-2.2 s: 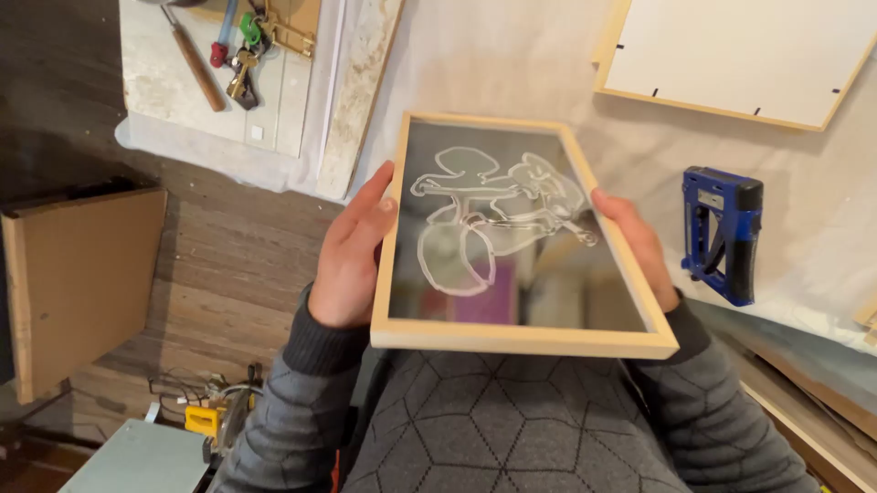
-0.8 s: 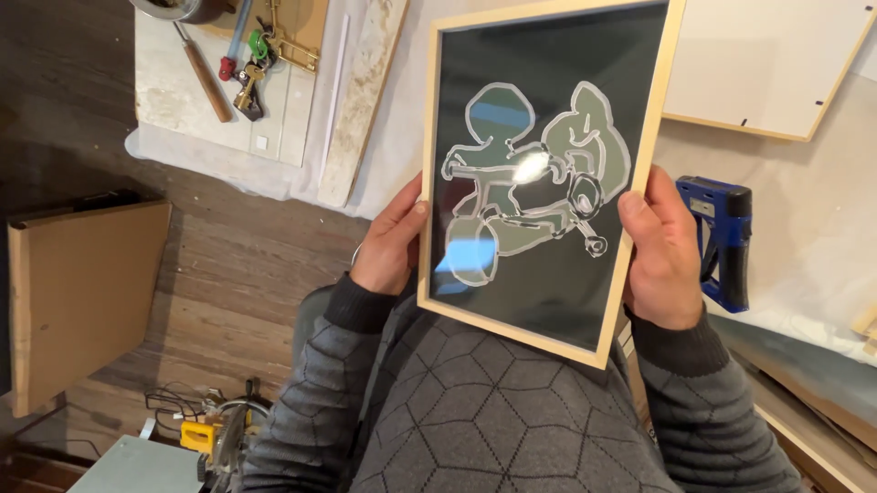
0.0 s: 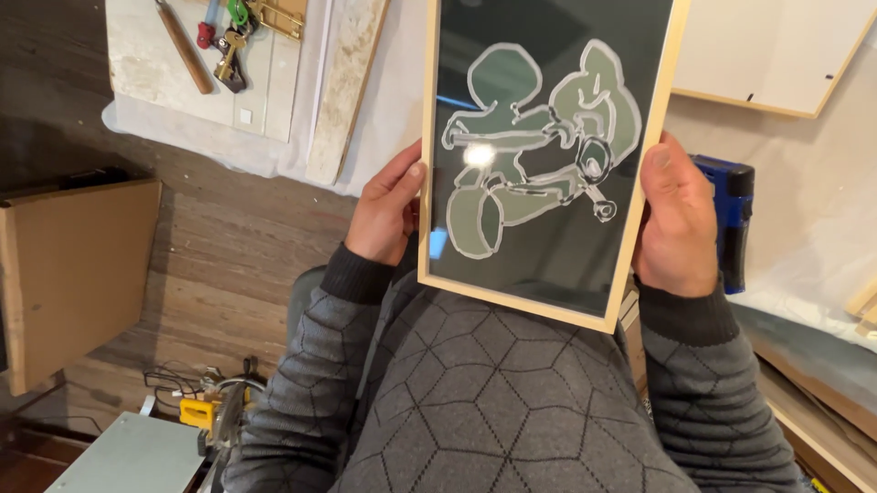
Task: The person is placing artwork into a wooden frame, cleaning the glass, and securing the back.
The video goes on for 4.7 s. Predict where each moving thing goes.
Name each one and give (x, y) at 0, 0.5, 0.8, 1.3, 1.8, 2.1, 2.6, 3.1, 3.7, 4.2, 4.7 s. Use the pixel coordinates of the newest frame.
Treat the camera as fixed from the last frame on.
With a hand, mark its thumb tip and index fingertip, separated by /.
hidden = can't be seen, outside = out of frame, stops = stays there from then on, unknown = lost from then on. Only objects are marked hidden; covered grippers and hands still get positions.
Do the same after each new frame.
light wooden picture frame with glass: (541, 148) (547, 154) (553, 153) (548, 163) (547, 162) (527, 139) (505, 110) (492, 125) (434, 144) (443, 152) (441, 128)
dark green artwork panel with white back: (541, 148) (547, 154) (553, 153) (548, 163) (547, 162) (527, 139) (505, 110) (492, 125) (434, 144) (443, 152) (441, 128)
left hand: (420, 168)/(430, 142) (423, 166)/(434, 137) (428, 174)/(435, 143) (432, 185)/(435, 152) (426, 168)/(436, 141) (408, 142)/(424, 110) (359, 95)/(373, 49) (364, 129)/(373, 86) (328, 137)/(343, 86) (387, 195)/(373, 107) (354, 135)/(341, 79)
right hand: (663, 148)/(621, 121) (674, 147)/(631, 121) (682, 152)/(642, 123) (662, 172)/(630, 153) (658, 183)/(632, 152) (618, 210)/(614, 163) (589, 209)/(589, 178) (610, 165)/(594, 128) (534, 150)/(490, 147) (525, 132)/(474, 131) (560, 125)/(508, 115)

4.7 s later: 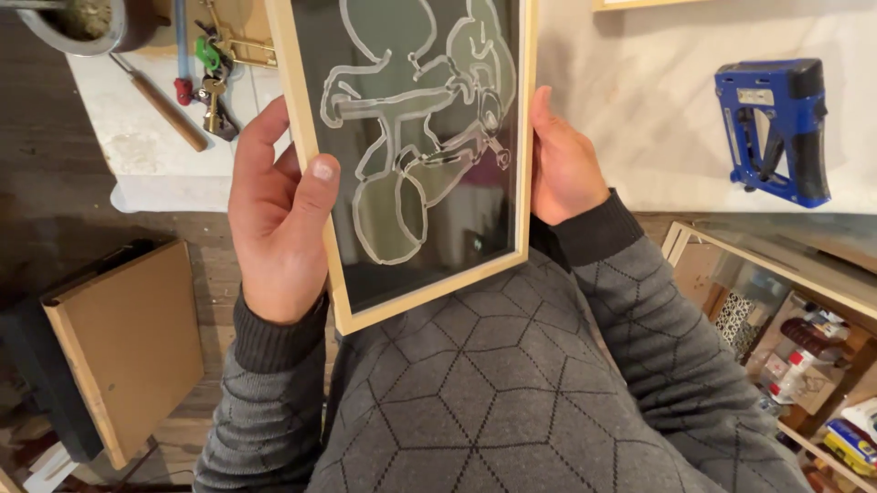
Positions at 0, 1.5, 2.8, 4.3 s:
light wooden picture frame with glass: (418, 126) (416, 113) (437, 114) (460, 103)
dark green artwork panel with white back: (418, 126) (416, 113) (437, 114) (460, 103)
left hand: (326, 161)/(297, 108) (369, 147)/(333, 94) (343, 137)/(324, 81) (374, 114)/(380, 90)
right hand: (548, 85)/(488, 90) (492, 212)/(482, 193) (538, 172)/(515, 176) (557, 115)/(532, 121)

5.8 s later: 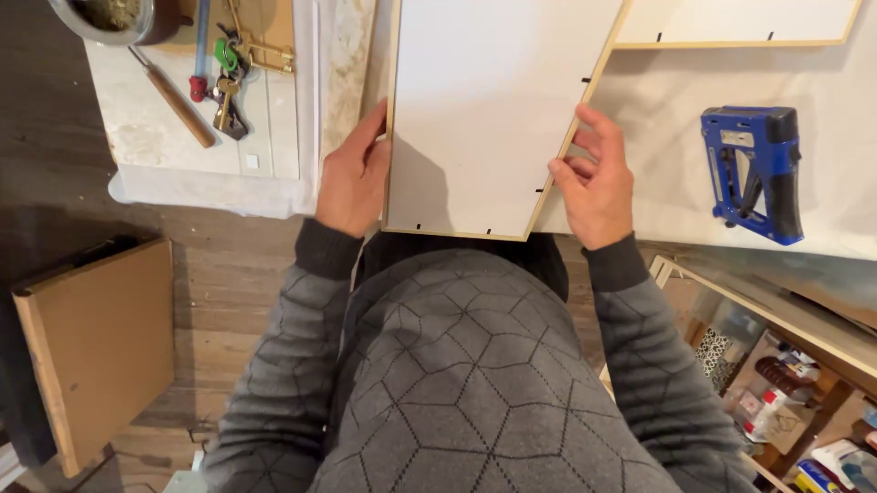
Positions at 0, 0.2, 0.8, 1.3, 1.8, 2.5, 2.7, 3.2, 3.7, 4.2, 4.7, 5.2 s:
left hand: (383, 142)/(381, 100) (389, 134)/(391, 103) (404, 159)/(391, 108) (403, 164)/(388, 114) (402, 167)/(386, 116) (399, 163)/(386, 114) (399, 163)/(384, 112) (398, 163)/(384, 113) (397, 163)/(383, 113) (416, 235)/(411, 217) (422, 236)/(420, 224) (421, 237)/(421, 224)
right hand: (555, 163)/(586, 107) (546, 160)/(578, 109) (537, 178)/(555, 163) (533, 179)/(546, 175) (526, 176)/(549, 171) (562, 104)/(581, 107) (556, 65)/(571, 67) (560, 60)/(568, 62) (561, 58)/(572, 58) (500, 218)/(512, 206) (489, 243)/(498, 232) (489, 245)/(498, 239)

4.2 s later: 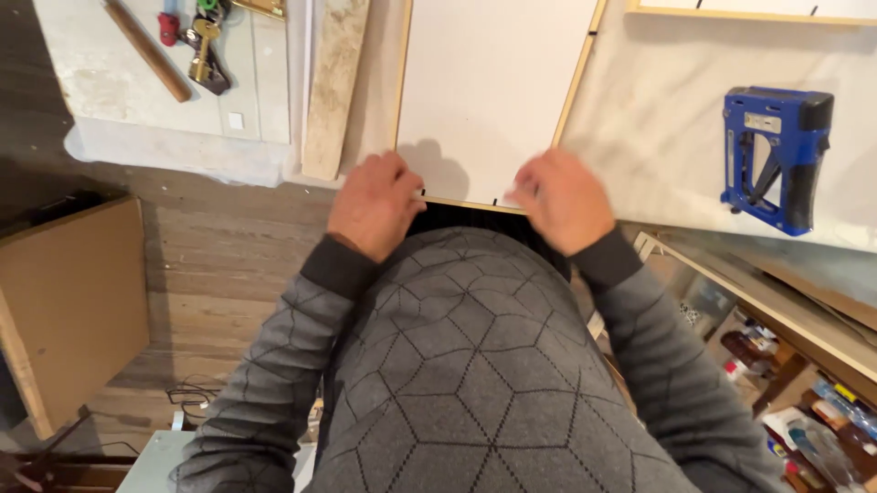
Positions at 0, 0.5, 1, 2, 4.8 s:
left hand: (419, 209)/(415, 189) (425, 209)/(423, 196) (423, 210)/(425, 196) (402, 207)/(411, 166) (409, 207)/(414, 193)
right hand: (510, 195)/(524, 182) (496, 220)/(506, 209) (496, 222)/(506, 216) (431, 209)/(435, 196) unknown

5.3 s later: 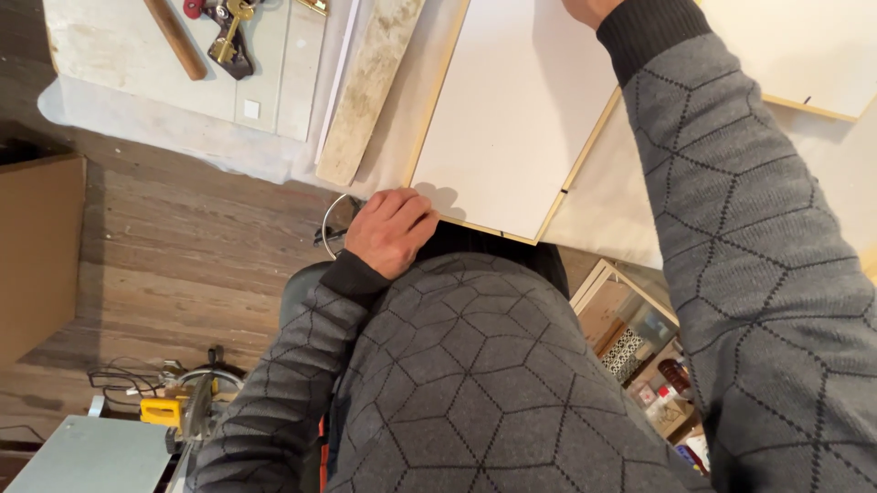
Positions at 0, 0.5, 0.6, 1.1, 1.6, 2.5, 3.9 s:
light wooden picture frame with glass: (515, 104) (515, 104) (515, 104) (502, 115) (514, 130) (541, 160) (498, 141)
dark green artwork panel with white back: (515, 104) (515, 104) (515, 104) (501, 114) (519, 130) (550, 134) (595, 168)
left hand: (425, 227)/(434, 213) (421, 229)/(427, 214) (422, 221)/(420, 199) (423, 183)/(413, 142) (481, 239)/(487, 197) (522, 277)/(524, 237) (457, 230)/(455, 192)

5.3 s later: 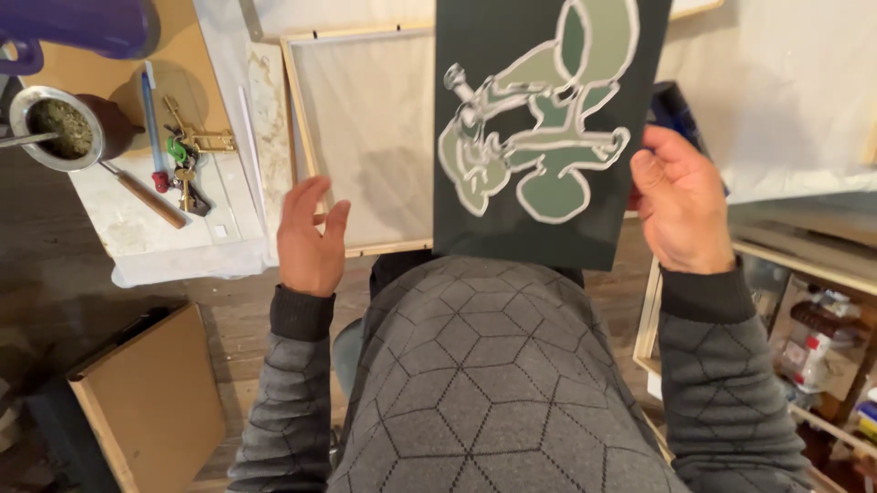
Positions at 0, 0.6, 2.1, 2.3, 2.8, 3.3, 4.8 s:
light wooden picture frame with glass: (373, 140) (373, 140) (373, 140) (373, 140) (373, 144) (374, 170) (385, 148)
dark green artwork panel with white back: (541, 123) outside hidden hidden hidden hidden hidden
left hand: (344, 206)/(326, 179) (455, 215)/(454, 191) (357, 263)/(356, 246) (307, 227)/(299, 214) (302, 204)/(297, 181) (293, 218)/(294, 198) (313, 183)/(307, 158)
right hand: (639, 154)/(622, 130) outside outside/(855, 96) (577, 193)/(560, 190) (442, 184)/(440, 154) (456, 189)/(455, 157) (458, 156)/(454, 128)

